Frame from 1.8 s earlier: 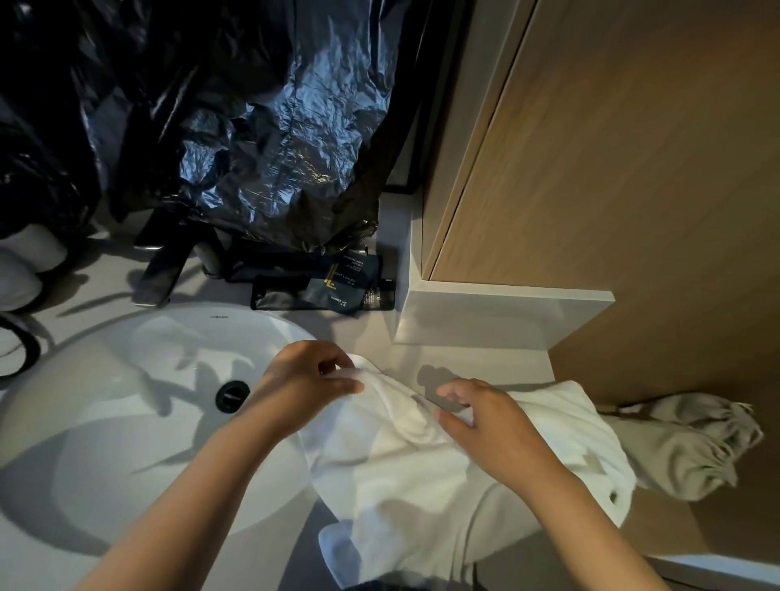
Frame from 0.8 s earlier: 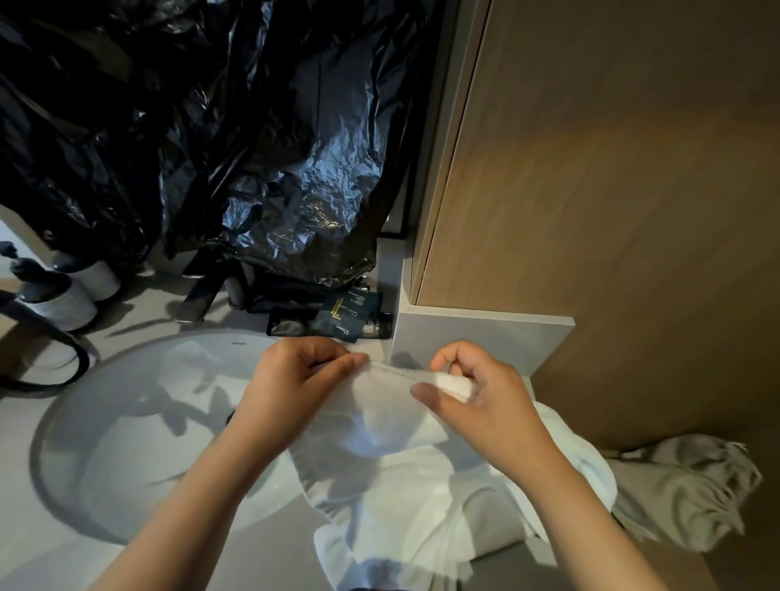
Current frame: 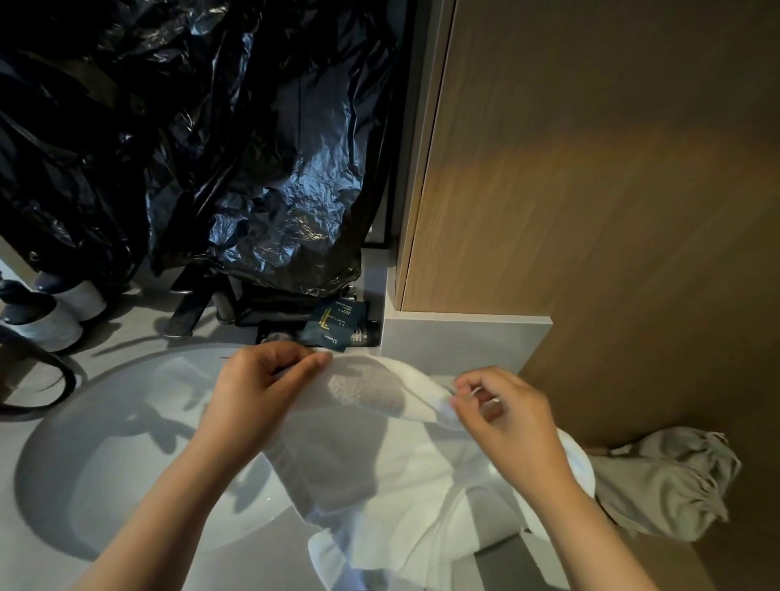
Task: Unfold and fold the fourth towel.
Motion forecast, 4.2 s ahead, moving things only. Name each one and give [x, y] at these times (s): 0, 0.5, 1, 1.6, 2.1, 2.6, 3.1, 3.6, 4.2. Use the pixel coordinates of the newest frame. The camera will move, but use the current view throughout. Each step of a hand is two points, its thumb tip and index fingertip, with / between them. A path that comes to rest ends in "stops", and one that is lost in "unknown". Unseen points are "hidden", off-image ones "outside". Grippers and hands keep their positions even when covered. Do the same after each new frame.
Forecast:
white towel: [390, 451] [371, 457] [417, 445] [427, 448] [419, 448] [390, 429] [389, 413] [385, 450] [390, 447]
left hand: [326, 354]/[318, 381] [346, 368]/[337, 386] [322, 355]/[318, 374] [408, 375]/[402, 326] [415, 344]/[402, 364] [352, 296]/[347, 319] [312, 281]/[306, 309] [359, 320]/[348, 345] [339, 333]/[331, 354]
right hand: [454, 399]/[453, 391] [406, 378]/[403, 367] [553, 394]/[548, 368] [465, 351]/[456, 373] [467, 361]/[458, 365] [429, 396]/[439, 373] [478, 322]/[459, 351] [429, 417]/[425, 401] [451, 373]/[446, 392]

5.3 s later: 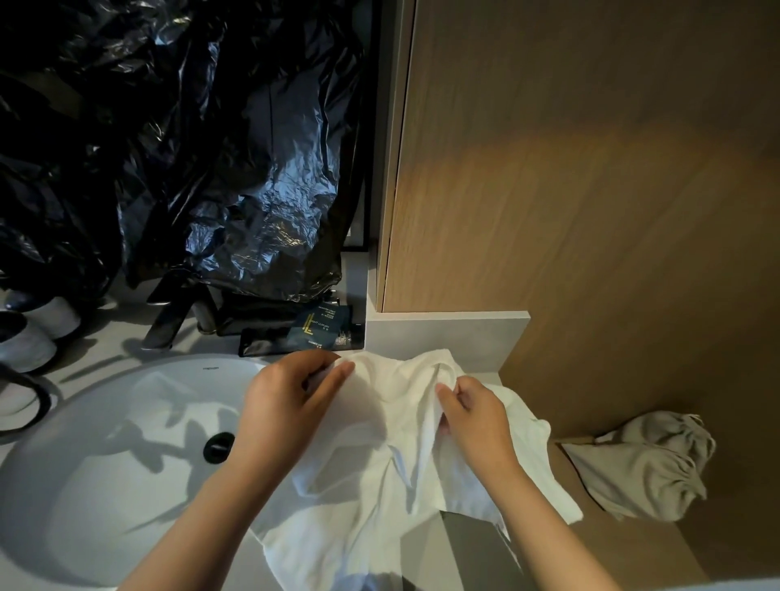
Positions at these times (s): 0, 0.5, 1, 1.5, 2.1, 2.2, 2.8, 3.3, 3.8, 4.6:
white towel: [390, 457] [407, 442] [384, 455] [380, 461] [411, 469] [411, 469] [393, 403] [332, 357] [365, 354] [425, 278]
left hand: [345, 362]/[336, 380] [378, 377]/[378, 368] [346, 405]/[339, 401] [348, 391]/[348, 384] [378, 398]/[390, 387] [385, 408]/[393, 391] [354, 240]/[367, 211] [289, 139]/[306, 113] [267, 133]/[283, 108] [217, 105]/[224, 75]
right hand: [441, 382]/[453, 412] [469, 380]/[462, 381] [410, 446]/[386, 422] [398, 413]/[403, 419] [394, 400]/[404, 409] [395, 401]/[404, 409] [396, 269]/[401, 286] [419, 309]/[460, 341] [475, 323]/[518, 343] [623, 183]/[628, 195]

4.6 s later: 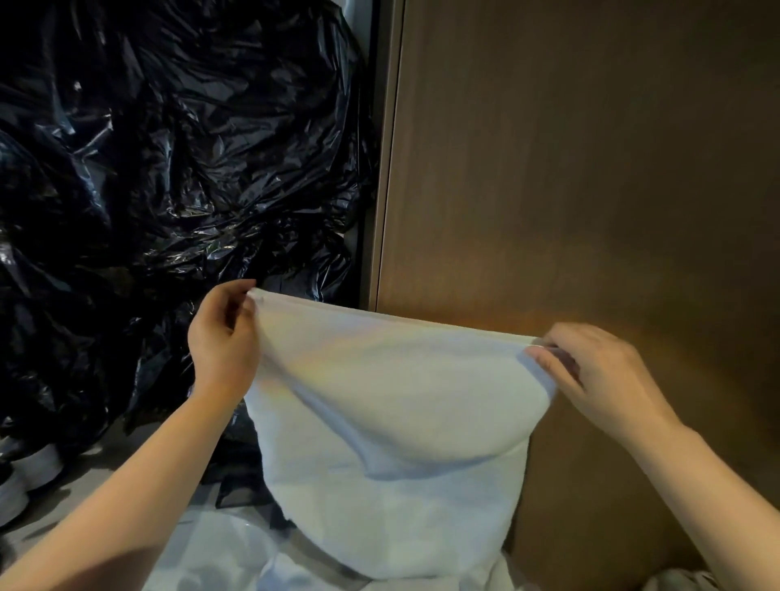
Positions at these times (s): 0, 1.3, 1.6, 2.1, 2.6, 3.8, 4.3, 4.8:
white towel: [392, 433] outside outside outside outside outside outside outside
left hand: [243, 301]/[253, 283] [301, 465]/[288, 441] [404, 556]/[409, 540] outside/[421, 565] [302, 549]/[281, 535] [306, 534]/[309, 543] [312, 577]/[351, 526] [368, 541]/[372, 545]
right hand: [530, 359]/[538, 366] [482, 487]/[495, 471] [495, 559]/[503, 550] outside [448, 587]/[445, 561] [382, 541]/[376, 536] [374, 492]/[374, 505] [415, 489]/[418, 507]

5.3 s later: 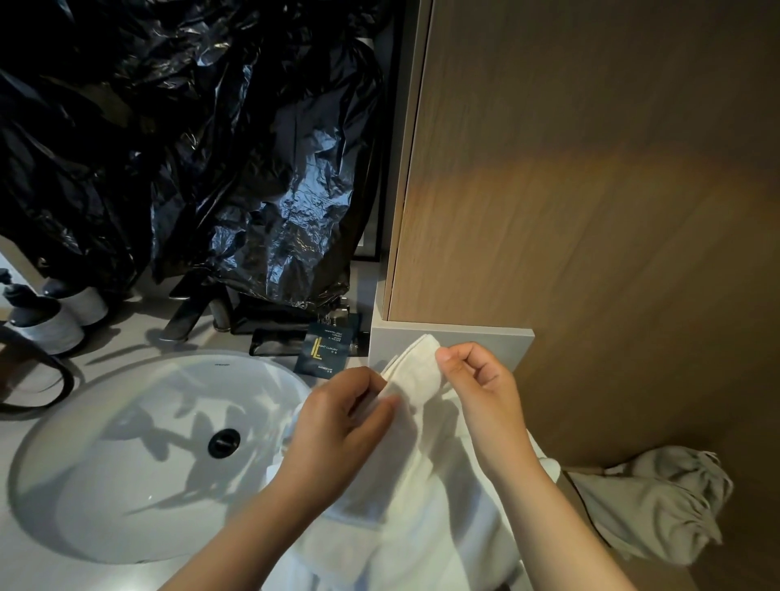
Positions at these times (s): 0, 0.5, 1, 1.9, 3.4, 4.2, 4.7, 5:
white towel: [414, 487] [414, 486] [424, 441] [436, 339] [449, 370] [451, 412] [458, 428] [473, 412]
left hand: [393, 398]/[384, 411] [392, 390]/[389, 401] [380, 380]/[351, 412] [358, 264]/[309, 274] [356, 244]/[349, 266] [419, 336]/[421, 328] [447, 354]/[435, 352] [457, 363]/[440, 350]
right hand: [439, 351]/[440, 367] [429, 336]/[415, 353] [490, 266]/[481, 267] [644, 176]/[631, 178] [618, 278]/[625, 273] [476, 306]/[471, 320] [468, 305]/[462, 330] [501, 286]/[487, 305]

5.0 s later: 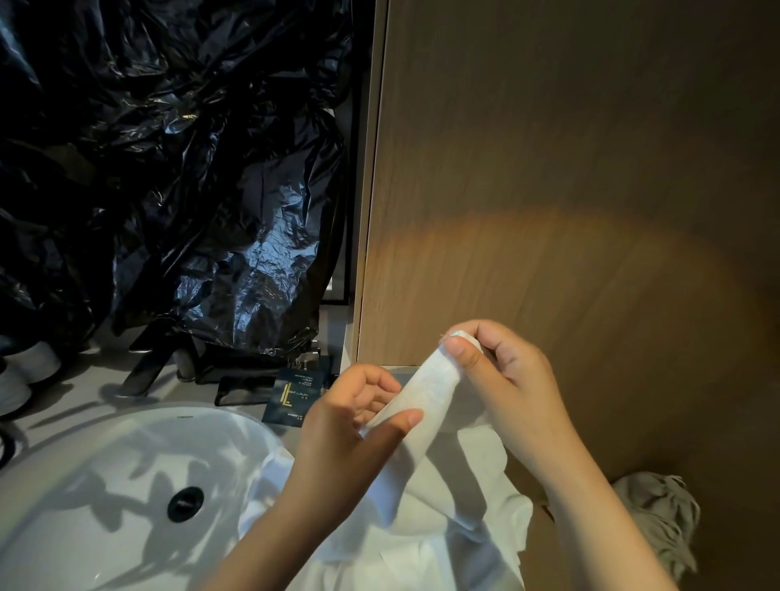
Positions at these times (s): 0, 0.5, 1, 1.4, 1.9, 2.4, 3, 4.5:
white towel: [433, 463] [457, 431] [489, 387] [467, 351] [416, 365] [408, 371] [403, 355] [414, 438]
left hand: [417, 412]/[401, 401] [398, 433]/[393, 447] [331, 407]/[323, 430] [275, 257]/[279, 258] [254, 236]/[257, 233] [267, 224]/[269, 230] [238, 212]/[240, 219] [273, 259]/[274, 270]
right hand: [453, 339]/[441, 356] [499, 291]/[486, 300] [584, 228]/[561, 242] [656, 205]/[620, 218] [616, 263]/[597, 276] [603, 278]/[586, 297] [623, 260]/[603, 268] [605, 303]/[598, 318]

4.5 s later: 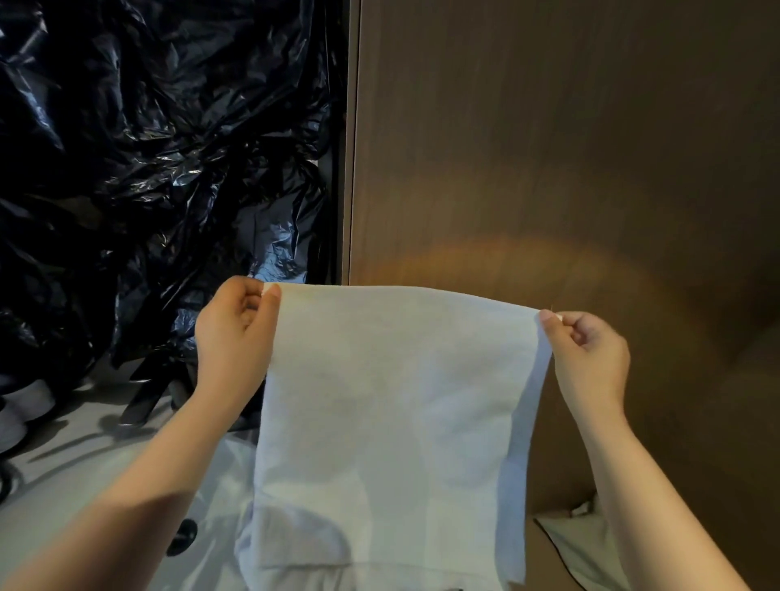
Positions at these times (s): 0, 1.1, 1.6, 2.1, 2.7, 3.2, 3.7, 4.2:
white towel: [396, 433] [368, 432] [364, 415] [366, 403] [351, 378] [364, 348] [370, 385] [404, 397]
left hand: [270, 286]/[271, 296] [367, 309]/[378, 309] [362, 303]/[375, 310] [365, 295]/[380, 302] [334, 275]/[331, 255] [307, 242]/[301, 222] [375, 280]/[381, 259] [390, 337]/[382, 318]
right hand: [547, 310]/[543, 323] [413, 321]/[399, 296] [378, 303]/[398, 309] [394, 299]/[393, 303] [440, 309]/[459, 325] [450, 286]/[479, 243] [399, 294]/[389, 290] [401, 294]/[393, 294]

